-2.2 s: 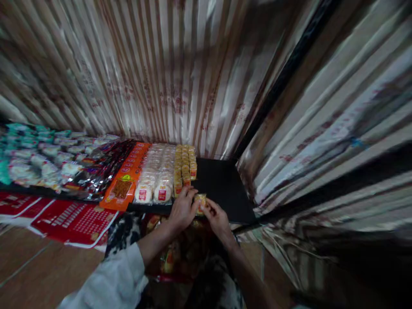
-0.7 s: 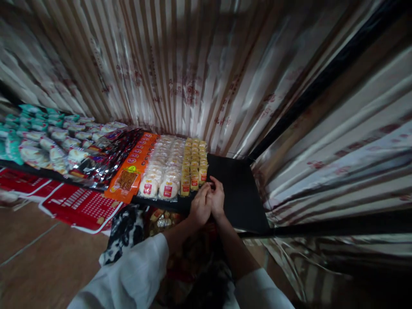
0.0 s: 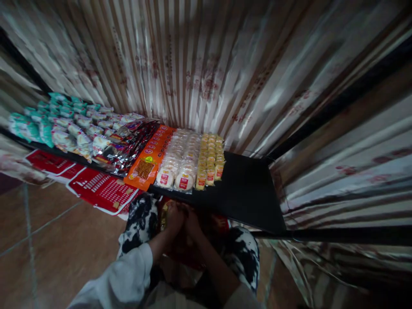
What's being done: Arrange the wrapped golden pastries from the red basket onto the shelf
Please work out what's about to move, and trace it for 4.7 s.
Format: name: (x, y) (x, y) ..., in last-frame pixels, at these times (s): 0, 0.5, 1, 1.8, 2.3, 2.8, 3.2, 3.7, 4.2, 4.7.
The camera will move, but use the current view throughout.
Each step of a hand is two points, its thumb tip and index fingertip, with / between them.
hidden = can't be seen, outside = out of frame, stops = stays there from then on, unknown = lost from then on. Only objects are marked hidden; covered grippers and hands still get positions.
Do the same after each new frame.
wrapped golden pastry: hidden hidden (176, 205) (214, 203) (226, 176) (221, 174) (219, 174) stops
left hand: (178, 209)/(180, 206) (174, 202)/(174, 206) (174, 207)/(173, 204) (209, 210)/(210, 198) (225, 192)/(223, 181) (222, 188)/(222, 181) (221, 189)/(221, 181) (211, 206)/(217, 203) (173, 223)/(175, 220) unknown

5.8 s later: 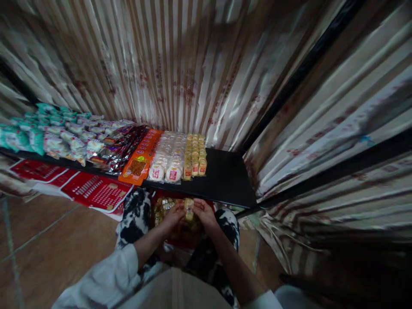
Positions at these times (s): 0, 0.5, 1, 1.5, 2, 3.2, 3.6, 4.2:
wrapped golden pastry: (189, 209) (190, 202) (194, 200) (203, 196) (202, 177) (196, 173) stops
left hand: (189, 210)/(188, 207) (190, 208)/(190, 202) (189, 203)/(189, 193) (197, 196)/(203, 190) (197, 190)/(202, 181) (187, 204)/(194, 205) unknown
right hand: (191, 206)/(194, 201) (197, 201)/(194, 200) (201, 201)/(201, 195) (206, 198)/(205, 194) (203, 182)/(203, 179) (195, 196)/(192, 197) unknown

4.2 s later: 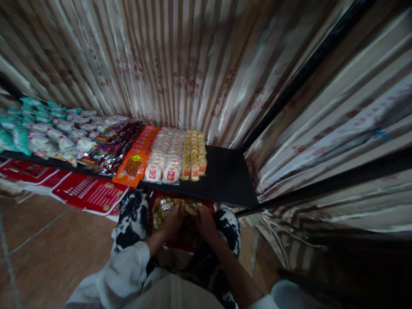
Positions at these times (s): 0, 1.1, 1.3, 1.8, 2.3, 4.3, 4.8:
wrapped golden pastry: (189, 208) (203, 199) (203, 198) (205, 191) (205, 171) (204, 174) (204, 174)
left hand: (181, 215)/(184, 201) (198, 199)/(195, 199) (202, 200)/(195, 194) (201, 194)/(205, 184) (198, 188)/(201, 179) unknown
right hand: (199, 216)/(193, 211) (208, 201)/(209, 197) (209, 201)/(209, 199) (210, 196)/(208, 189) (208, 174)/(208, 170) (198, 215)/(191, 207) (199, 208)/(195, 203)

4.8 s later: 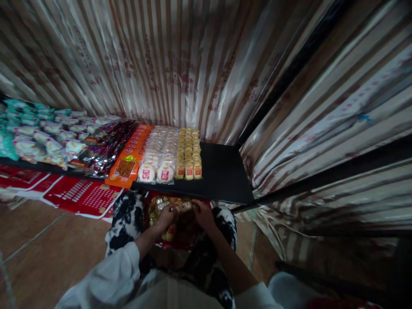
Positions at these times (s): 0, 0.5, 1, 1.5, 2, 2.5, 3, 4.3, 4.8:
wrapped golden pastry: (183, 207) (184, 206) (186, 203) (192, 200) (211, 165) (208, 142) (203, 138) stops
right hand: (195, 206)/(191, 201) (191, 211)/(189, 201) (193, 210)/(189, 205) (197, 205)/(195, 198) (212, 167)/(212, 165) (210, 143)/(209, 144) (205, 139)/(206, 141) (214, 157)/(214, 156) (171, 211)/(167, 207)

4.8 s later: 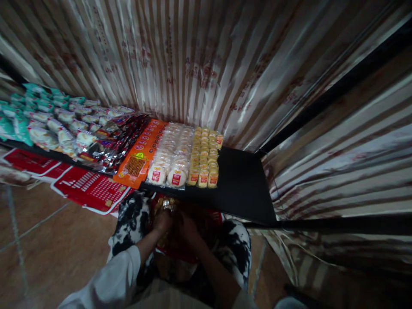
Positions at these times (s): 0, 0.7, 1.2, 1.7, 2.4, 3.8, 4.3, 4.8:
wrapped golden pastry: hidden (184, 213) (198, 215) (207, 213) (235, 172) (220, 144) stops
right hand: (179, 218)/(174, 212) (192, 219)/(190, 213) (207, 223)/(207, 213) (218, 217)/(218, 214) (238, 177)/(238, 171) (224, 149)/(223, 145) (224, 149)/(224, 144) (232, 171)/(229, 167)

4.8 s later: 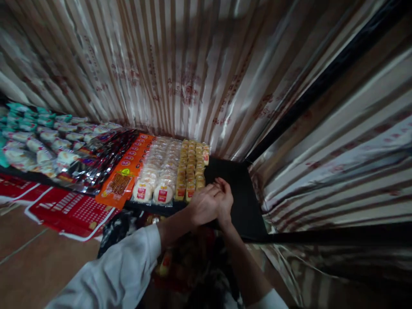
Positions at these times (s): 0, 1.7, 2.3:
wrapped golden pastry: hidden (168, 227) (177, 236)
left hand: (220, 202)/(224, 198) (163, 229)/(165, 229) (167, 229)/(169, 231)
right hand: (217, 184)/(215, 179) (175, 235)/(170, 233) (186, 240)/(189, 228)

